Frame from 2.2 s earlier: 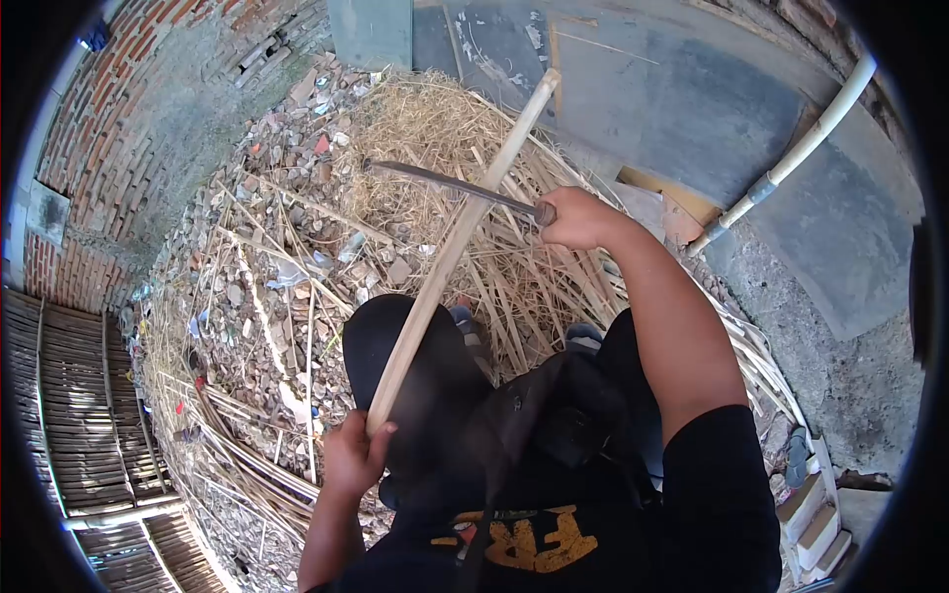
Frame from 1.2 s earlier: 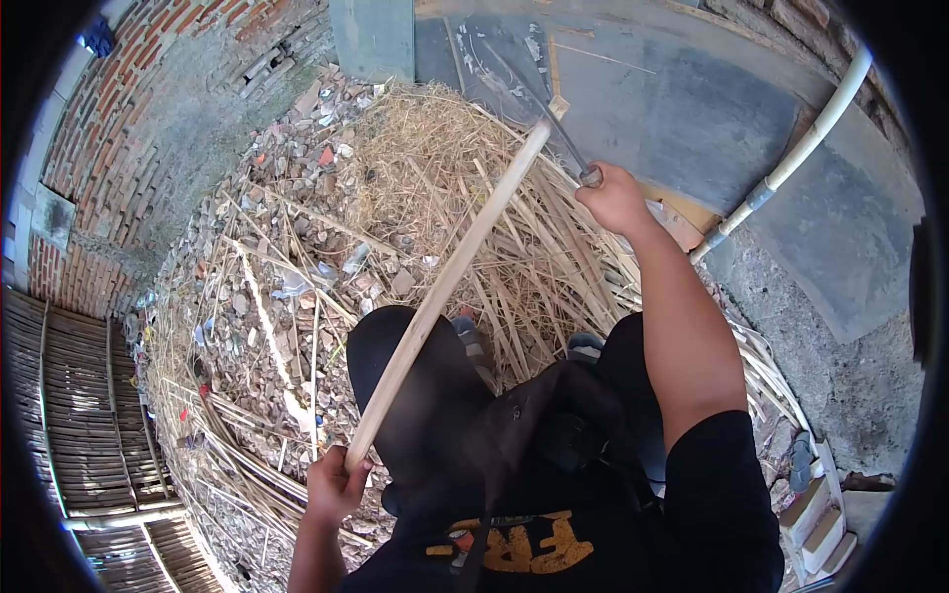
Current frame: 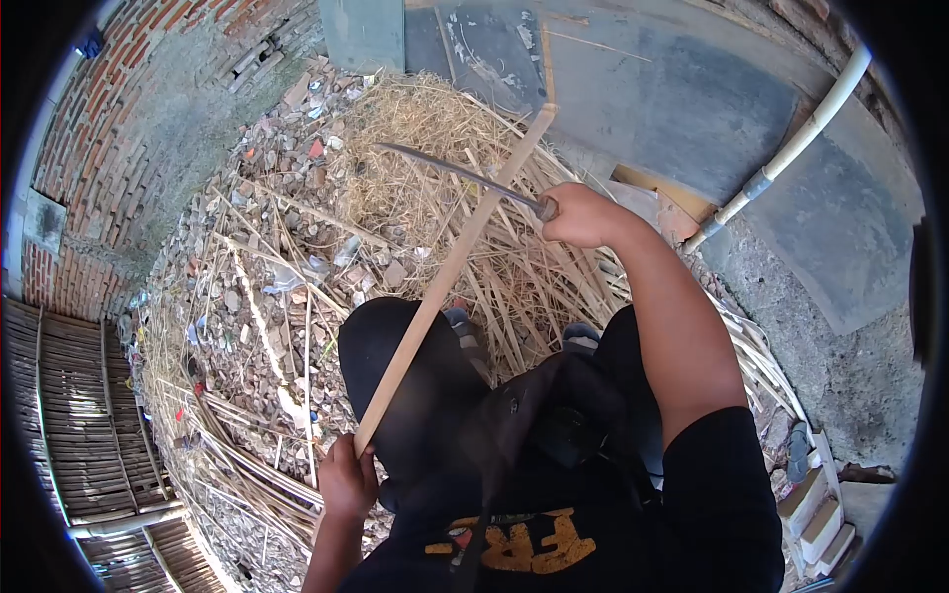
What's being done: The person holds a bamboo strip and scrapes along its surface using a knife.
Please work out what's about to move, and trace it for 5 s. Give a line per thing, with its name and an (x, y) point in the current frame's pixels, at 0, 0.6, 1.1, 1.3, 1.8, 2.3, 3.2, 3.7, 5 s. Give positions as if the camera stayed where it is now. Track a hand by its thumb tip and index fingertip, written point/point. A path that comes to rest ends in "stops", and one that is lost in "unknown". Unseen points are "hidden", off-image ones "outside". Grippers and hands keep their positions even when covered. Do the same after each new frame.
long flat bamboo strip: (436, 295) (439, 295) (427, 280) (427, 288) (425, 282) (423, 288) (430, 293) (432, 301) (377, 323)
long machete-style knife: (477, 179) (466, 188) (453, 207) (452, 201) (458, 197) (473, 159) (533, 126) (564, 117) (572, 75)
left hand: (367, 447)/(356, 442) (365, 447)/(353, 450) (370, 443)/(362, 453) (366, 441)/(362, 448) (362, 438)/(355, 444) (355, 442)/(350, 446) (350, 444)/(342, 451) (342, 446)/(333, 453) (291, 417)/(277, 415)
right hand: (550, 238)/(543, 229) (552, 238)/(542, 222) (548, 243)/(534, 229) (544, 252)/(538, 248) (542, 240)/(533, 226) (552, 222)/(549, 212) (586, 190)/(579, 171) (607, 185)/(606, 171) (573, 162)/(584, 159)

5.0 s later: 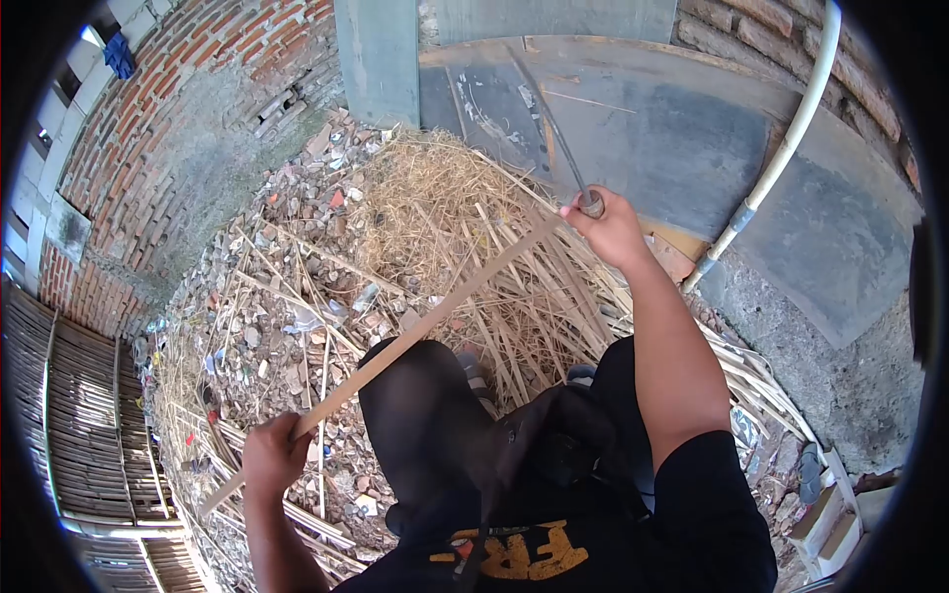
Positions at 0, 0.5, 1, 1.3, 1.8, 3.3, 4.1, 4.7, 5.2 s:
long flat bamboo strip: (393, 351) (367, 263) (420, 196) (484, 150) (559, 71) (435, 306) (432, 350) (444, 336) (438, 323)
long machete-style knife: (559, 136) (470, 206) (483, 185) (562, 119) (684, 89) (433, 299) (482, 250) (435, 327) (434, 304)
left hand: (311, 433)/(297, 430) (336, 274)/(326, 255) (322, 135)/(336, 76) (502, 283)/(469, 230) (526, 236)/(536, 222) (382, 426)/(371, 434) (378, 424)/(361, 431) (387, 424)/(370, 431) (386, 420)/(374, 434)
right hand: (561, 213)/(573, 211) (504, 280)/(505, 266) (508, 273)/(509, 251) (532, 226)/(540, 207) (612, 168)/(619, 160) (498, 322)/(503, 309) (534, 289)/(535, 279) (511, 336)/(512, 325) (511, 321)/(510, 317)

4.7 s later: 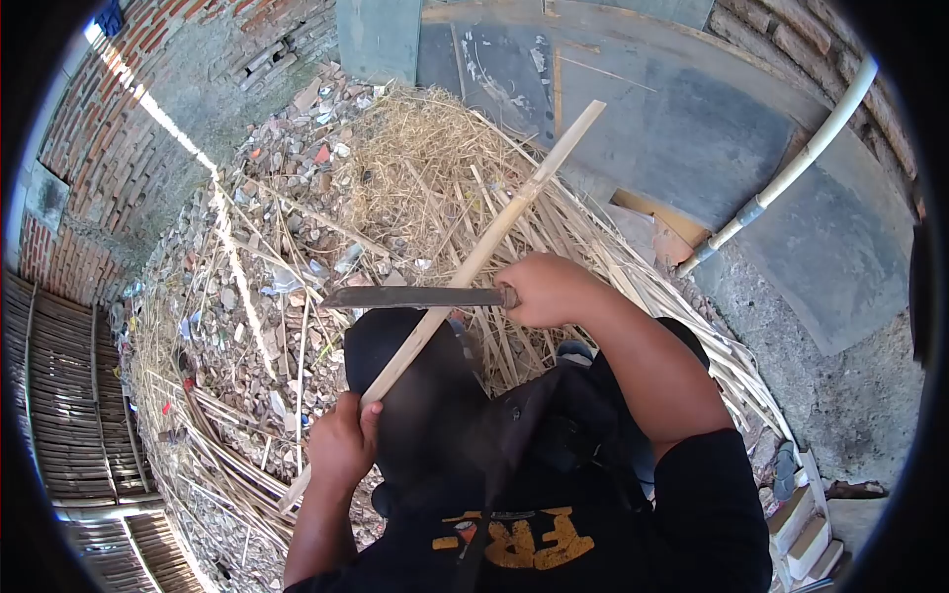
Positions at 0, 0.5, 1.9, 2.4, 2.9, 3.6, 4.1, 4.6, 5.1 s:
long flat bamboo strip: (442, 307) (436, 293) (428, 290) (437, 283) (443, 285) (447, 283) (442, 285) (446, 271) (442, 272)
long machete-style knife: (433, 296) (433, 271) (448, 238) (473, 199) (484, 183) (453, 251) (511, 155) (443, 279) (448, 244)
right hand: (516, 311)/(516, 299) (517, 294)/(515, 290) (522, 271)/(519, 268) (533, 250)/(534, 240) (545, 244)/(544, 231) (528, 284)/(529, 277) (544, 221)/(548, 215) (519, 287)/(519, 273) (518, 277)/(520, 267)

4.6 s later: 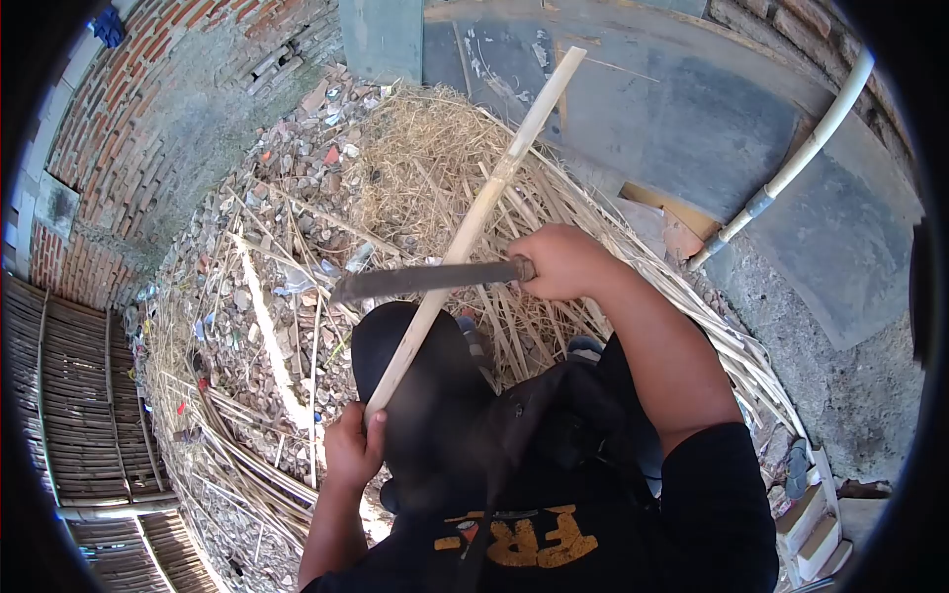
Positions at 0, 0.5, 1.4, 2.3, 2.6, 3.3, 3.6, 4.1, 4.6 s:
long machete-style knife: (446, 276) (451, 241) (444, 304) (478, 187) (482, 188) (465, 192) (497, 164) (468, 256) (448, 281)
right hand: (523, 283)/(523, 269) (522, 273)/(524, 263) (525, 294)/(519, 280) (538, 245)/(540, 231) (544, 253)/(545, 243) (527, 251)/(527, 233) (537, 234)/(542, 221) (542, 272)/(542, 250) (528, 283)/(528, 272)

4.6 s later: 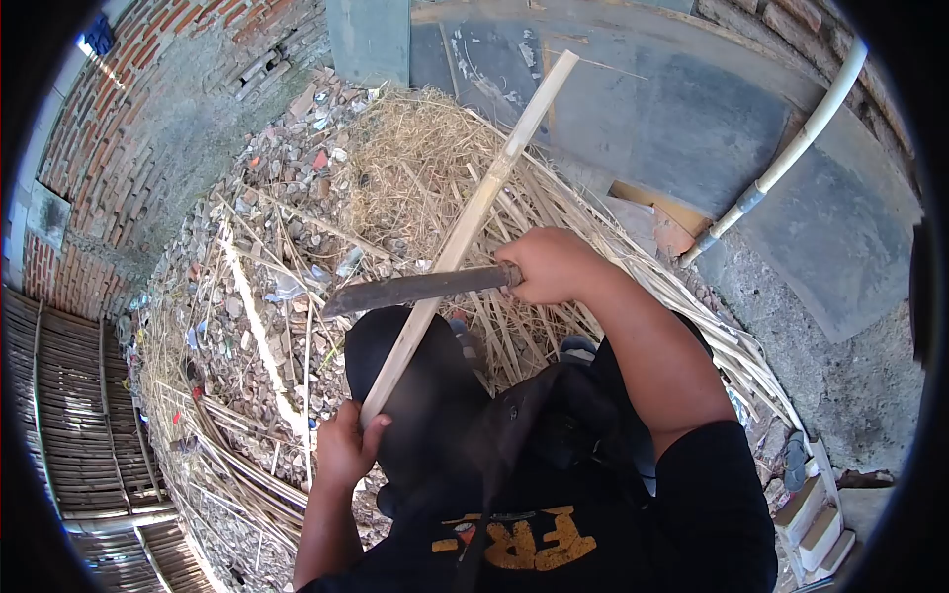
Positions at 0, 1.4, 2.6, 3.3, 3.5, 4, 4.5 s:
long flat bamboo strip: (446, 267) (421, 253) (424, 260) (432, 268) (440, 276) stops
long machete-style knife: (437, 285) (414, 320) (434, 241) (427, 251) (435, 258) (436, 237) (431, 269)
right hand: (518, 285)/(518, 274) (491, 305)/(488, 293) (497, 284)/(506, 272) (503, 288)/(507, 275) (507, 292)/(514, 279) (503, 276)/(506, 265) (502, 283)/(502, 267)

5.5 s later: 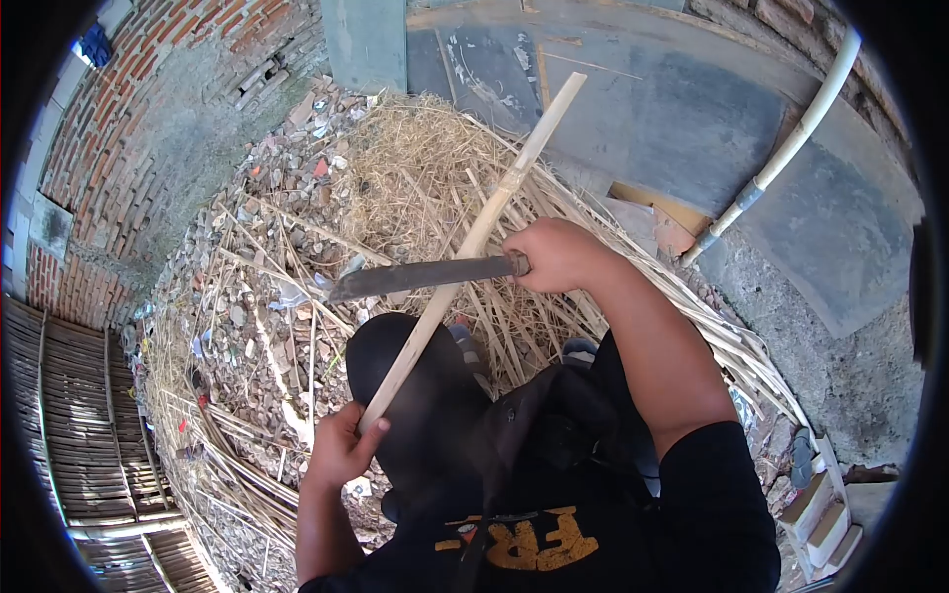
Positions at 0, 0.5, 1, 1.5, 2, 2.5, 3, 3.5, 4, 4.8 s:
long flat bamboo strip: (452, 280) (453, 294) (455, 290) (456, 283) (424, 271) (430, 277) (433, 285) (448, 297) stops
long machete-style knife: (442, 273) (445, 281) (449, 259) (440, 255) (473, 184) (465, 201) (458, 205) (448, 224) (448, 244) (487, 200)
right hand: (516, 279)/(526, 262) (523, 289)/(523, 273) (523, 278)/(533, 261) (519, 279)/(527, 265) (532, 242)/(537, 218) (516, 265)/(523, 249) (509, 265)/(521, 256) (513, 281)/(519, 269) (518, 279)/(521, 262) (535, 262)/(541, 245)

